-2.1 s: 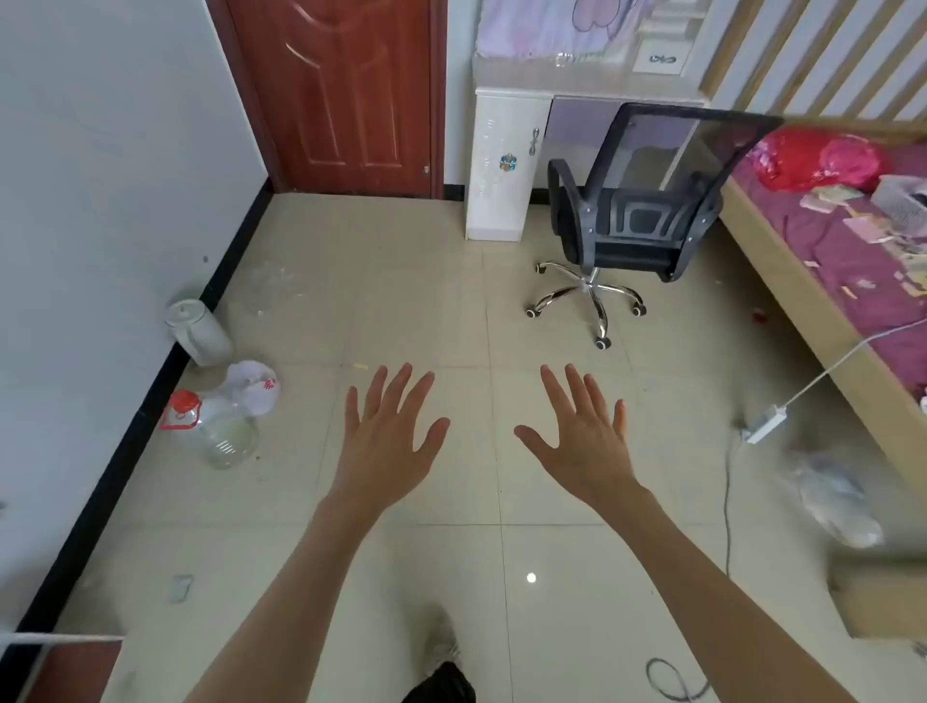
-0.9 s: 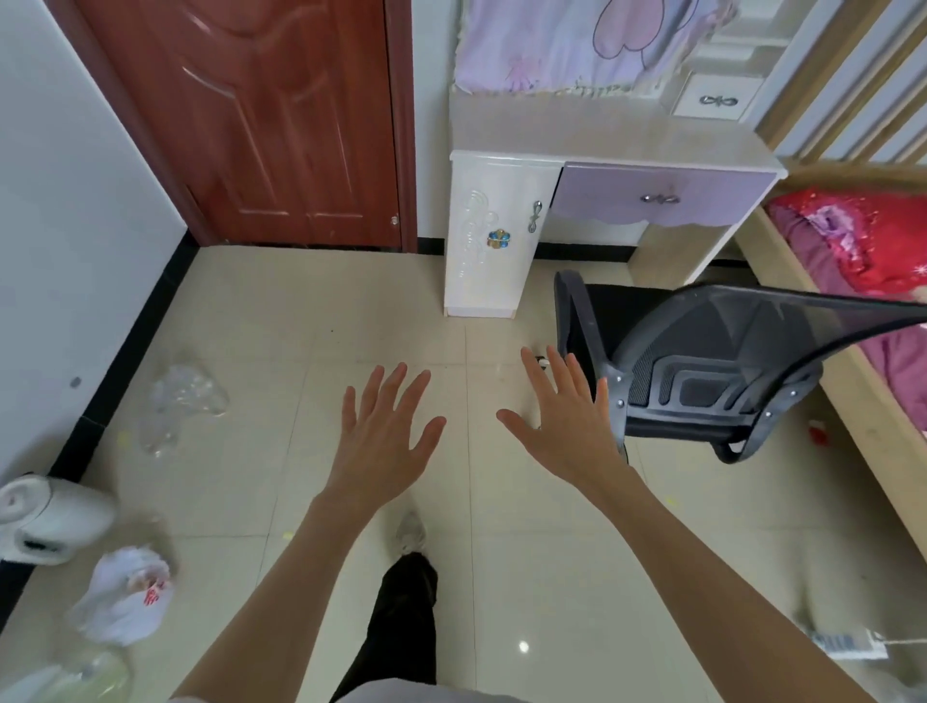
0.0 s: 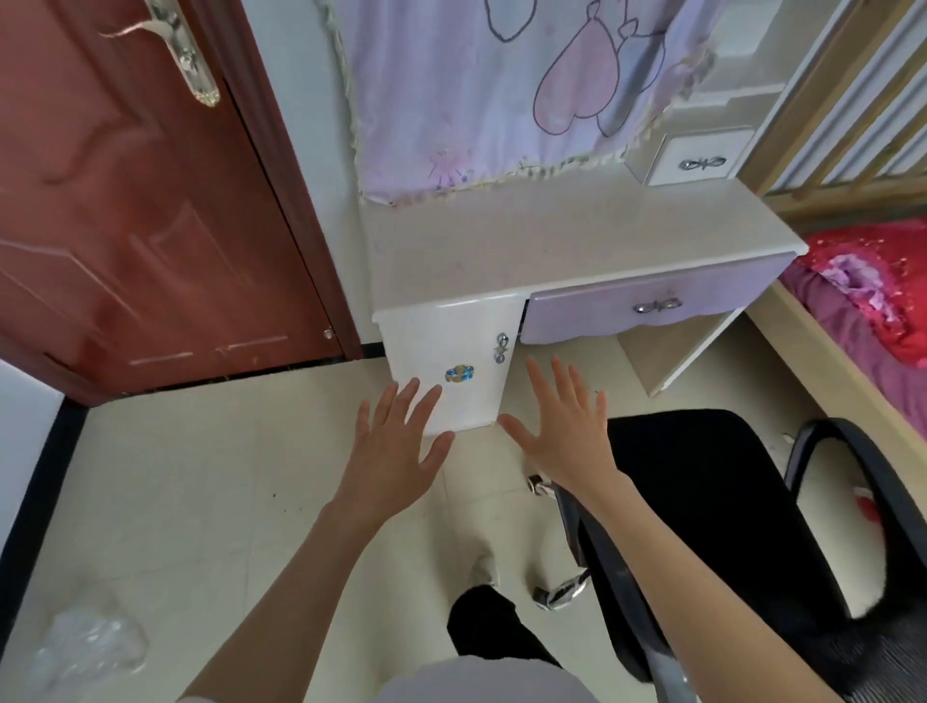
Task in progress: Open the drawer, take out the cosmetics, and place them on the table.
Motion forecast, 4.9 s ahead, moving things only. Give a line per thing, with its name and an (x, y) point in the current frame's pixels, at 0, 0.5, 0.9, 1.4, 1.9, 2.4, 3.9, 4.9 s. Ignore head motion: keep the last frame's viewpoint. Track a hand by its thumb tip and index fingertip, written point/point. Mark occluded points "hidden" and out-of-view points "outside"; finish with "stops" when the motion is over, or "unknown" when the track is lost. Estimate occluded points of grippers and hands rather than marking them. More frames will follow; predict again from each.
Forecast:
small round white jar: hidden hidden hidden hidden hidden (583, 308) (583, 308) (592, 328)
left hand: (448, 433)/(435, 380) (513, 304)/(505, 282) (536, 252)/(538, 249) (590, 259)/(597, 253) (590, 265)/(595, 257) (593, 263)/(597, 255) (597, 275)/(603, 274) (595, 337)/(594, 320)
right hand: (503, 410)/(534, 350) (550, 304)/(576, 266) (568, 271)/(597, 248) (634, 282)/(652, 291) (673, 280)/(655, 296) (689, 294)/(666, 304) (695, 306)/(691, 311) (643, 322)/(642, 320)

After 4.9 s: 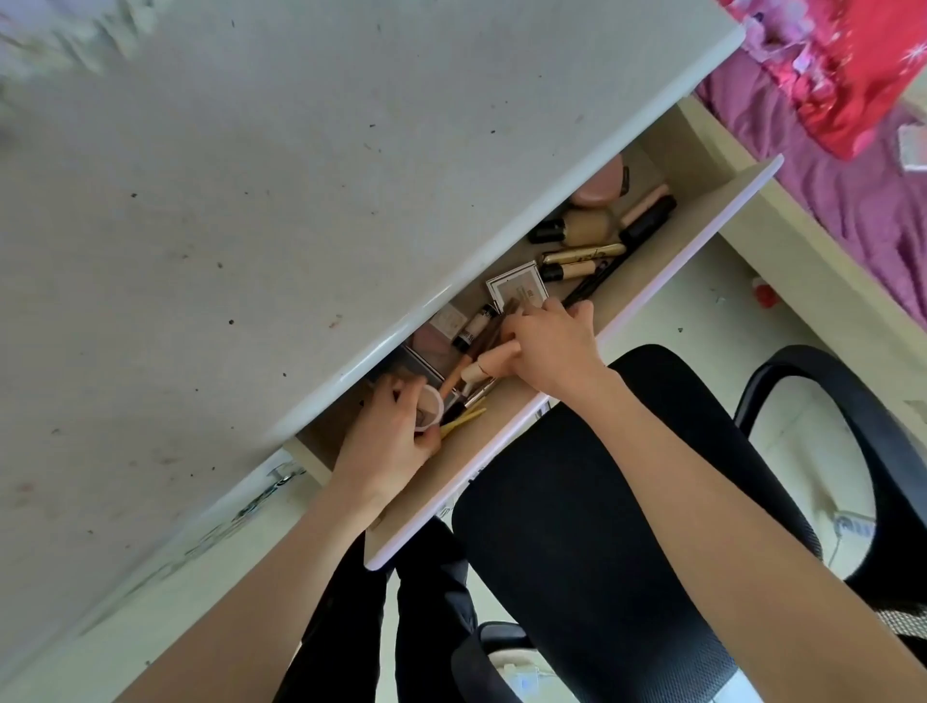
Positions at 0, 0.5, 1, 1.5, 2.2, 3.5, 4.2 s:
peach cosmetic tube: (495, 359) (437, 257) (234, 143) (184, 84) (182, 75) (197, 84) (197, 84)
small round white jar: (424, 407) (323, 299) (137, 214) (90, 110) (3, 210) outside outside
black rectangular palette: (411, 371) (411, 371) (411, 371) hidden hidden (420, 394) (410, 408)
white square compact: (517, 288) hidden hidden hidden hidden (522, 283) (506, 310)
left hand: (438, 421)/(421, 373) (342, 332)/(319, 274) (152, 237)/(112, 185) (105, 136)/(73, 87) (25, 247)/outside (414, 406)/(432, 353) (415, 405)/(415, 385)
right hand: (508, 347)/(503, 332) (460, 269)/(451, 233) (248, 154)/(275, 143) (192, 94)/(232, 67) (199, 107)/(230, 55) (492, 320)/(485, 279) (511, 303)/(505, 276)

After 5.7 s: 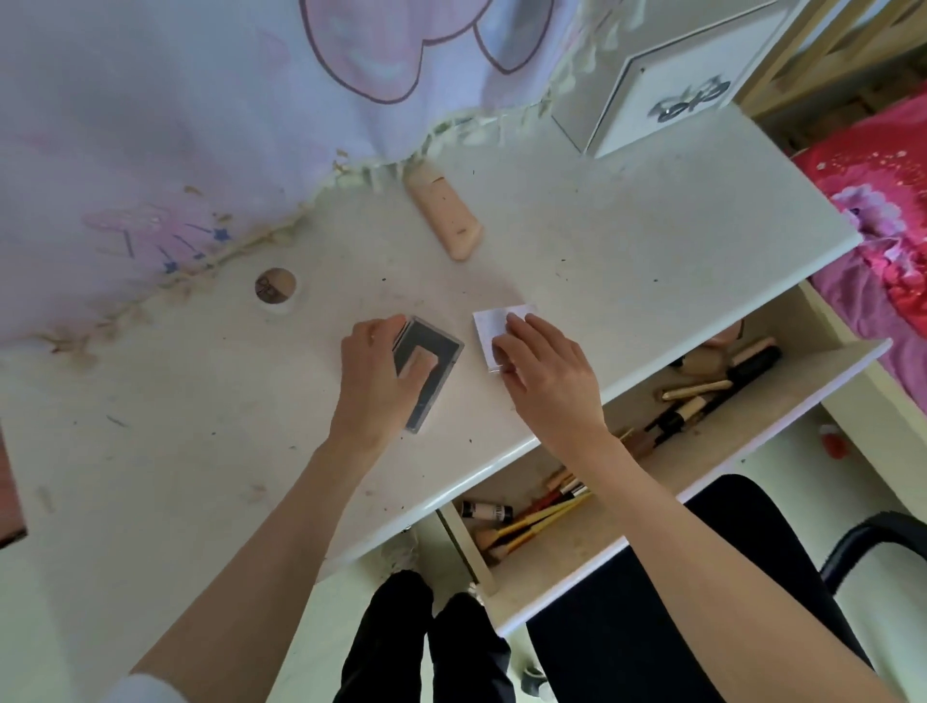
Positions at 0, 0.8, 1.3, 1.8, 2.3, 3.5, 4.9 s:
black rectangular palette: (424, 370) (381, 290) (394, 274) (235, 380) (132, 383) (321, 417) (321, 417)
white square compact: (501, 335) (490, 306) (503, 307) (370, 359) (264, 358) (276, 356) (276, 356)
bunch of slim makeup pencils: (562, 484) (562, 484) (562, 484) (562, 484) (562, 484) (562, 484) (584, 478)
left hand: (426, 351)/(403, 316) (422, 323)/(372, 293) (435, 340)/(384, 296) (306, 439)/(247, 406) (218, 426)/(181, 399) (571, 520)/(584, 487) (567, 487)/(571, 482)
right hand: (508, 360)/(504, 350) (479, 335)/(507, 285) (495, 343)/(500, 295) (376, 389)/(372, 356) (310, 389)/(261, 345) (647, 452)/(641, 438) (631, 473)/(632, 465)

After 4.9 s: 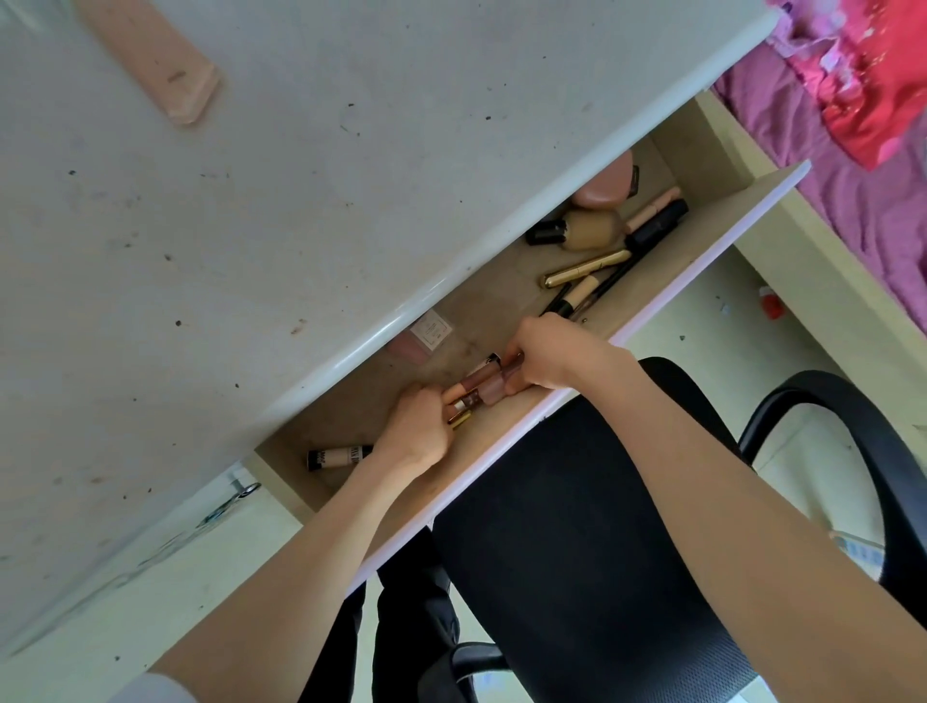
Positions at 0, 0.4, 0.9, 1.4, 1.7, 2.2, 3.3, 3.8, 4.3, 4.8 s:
bunch of slim makeup pencils: (463, 396) (459, 394) (451, 299) (324, 45) outside stops
pink lip gloss tube: (503, 380) (507, 351) (546, 206) (394, 28) outside outside stops
bunch of makeup brushes: (458, 420) (458, 420) (458, 420) (458, 420) (458, 420) (458, 420) (458, 420) (435, 436) (432, 441) (437, 430)
black-capped concealer stick with white pencil: (465, 367) (465, 367) (465, 367) (465, 367) (465, 367) (465, 367) (465, 367) (469, 386) (457, 400) (468, 387)
left hand: (438, 411)/(448, 403) (434, 409)/(437, 407) (434, 328)/(441, 358) (316, 52)/(327, 88) outside/(318, 19) (323, 8)/outside (411, 422)/(416, 381) (416, 444)/(414, 443) (422, 453)/(420, 443) (430, 448)/(432, 439)
right hand: (501, 383)/(507, 373) (508, 355)/(509, 333) (532, 209)/(540, 217) outside/(389, 50) outside (369, 17)/outside (504, 362)/(483, 352) (487, 381)/(478, 358) (478, 402)/(482, 391) (487, 391)/(492, 391)

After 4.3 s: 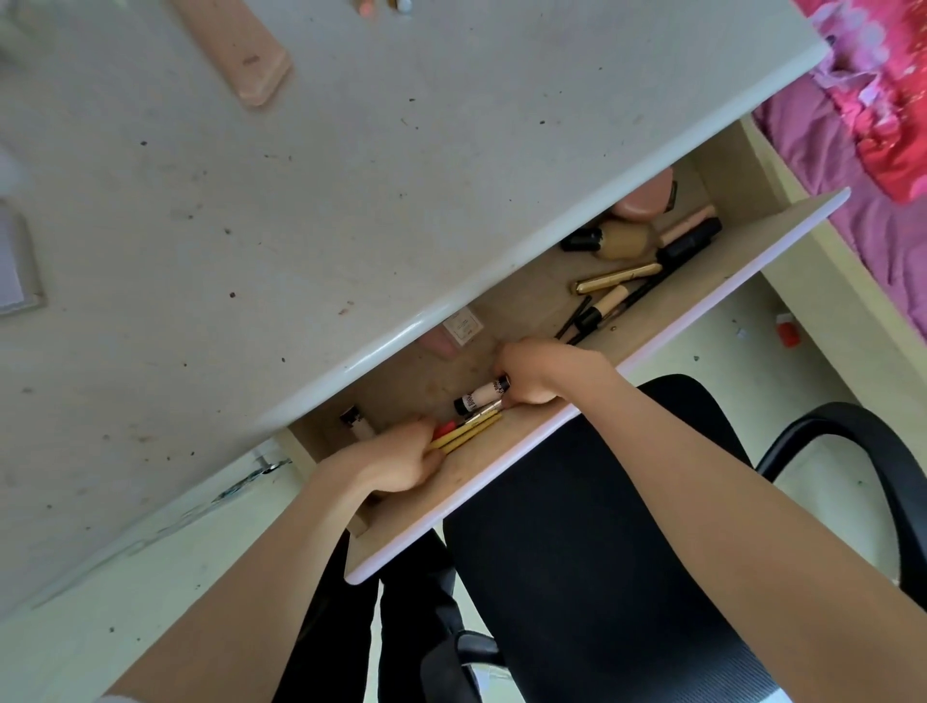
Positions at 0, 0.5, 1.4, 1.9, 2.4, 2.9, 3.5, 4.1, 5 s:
bunch of makeup brushes: (452, 435) (460, 426) (387, 152) (385, 43) (372, 5) (393, 20) stops
black-capped concealer stick with white pencil: (482, 396) (500, 381) (470, 78) outside outside outside stops
black-capped concealer stick: (359, 425) (359, 425) (359, 425) (359, 425) (359, 425) (359, 425) (359, 425) (447, 390) (415, 382)
small clear beige compact: (463, 326) (463, 326) (463, 326) (463, 326) (463, 326) (463, 326) (463, 326) (458, 347) (451, 375)
left hand: (445, 445)/(442, 436) (456, 439)/(457, 432) (374, 104)/(382, 102) (354, 4)/outside outside (384, 73)/(351, 22) (387, 390)/(401, 341) (408, 418)/(439, 390) (419, 386)/(425, 374)
right hand: (503, 400)/(506, 390) (518, 387)/(522, 388) (464, 108)/(462, 126) (448, 10)/(449, 23) outside (477, 94)/(509, 52) (506, 351)/(523, 297) (450, 335)/(453, 302) (458, 362)/(470, 348)

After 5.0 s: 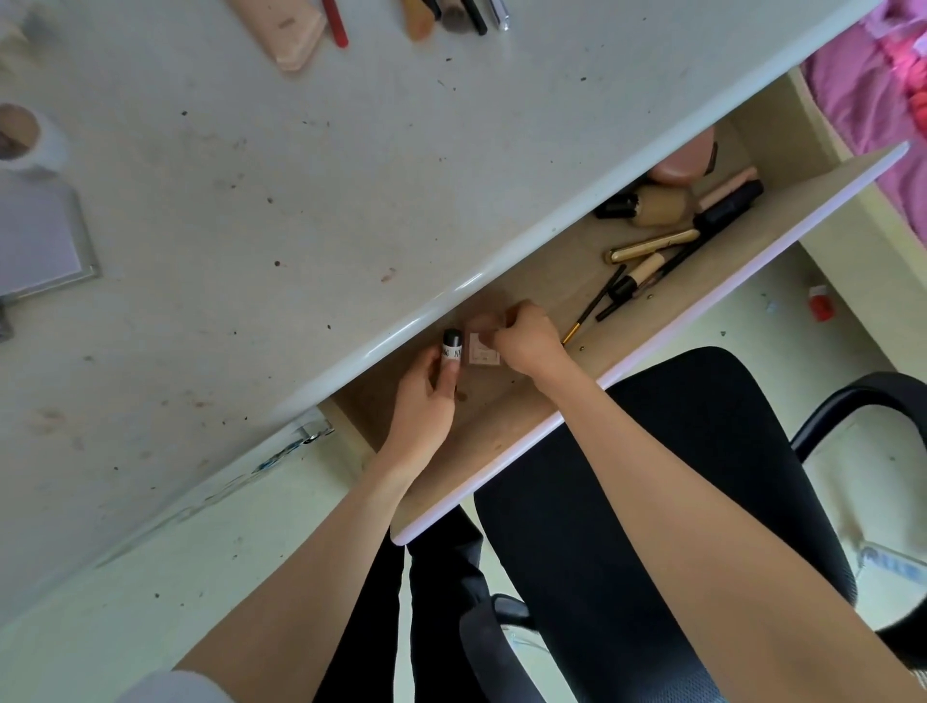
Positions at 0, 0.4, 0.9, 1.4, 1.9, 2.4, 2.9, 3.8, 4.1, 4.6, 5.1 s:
black-capped concealer stick: (450, 352) (471, 357) (376, 312) (151, 303) outside outside (31, 342) outside outside (333, 143) (394, 20)
small clear beige compact: (484, 346) (531, 355) (460, 388) (224, 323) outside (60, 383) (80, 346) (70, 358) stops
pink blush compact: (479, 329) (520, 340) (428, 388) (229, 378) (82, 338) (173, 333) (145, 291) (122, 299) stops
left hand: (455, 356)/(460, 345) (478, 361)/(483, 357) (432, 327)/(416, 278) (227, 350)/(209, 282) outside (28, 382)/(26, 372) (40, 336)/(23, 322) outside outside (238, 190)/(231, 130) (352, 191)/(308, 105)
right hand: (491, 333)/(502, 320) (534, 334)/(545, 310) (448, 372)/(458, 334) (204, 301)/(229, 312) (43, 273)/(90, 295) (175, 331)/(189, 316) (160, 288)/(180, 262) (138, 369)/(132, 266) (63, 310)/(105, 273) (342, 157)/(346, 142) (400, 36)/(418, 20)

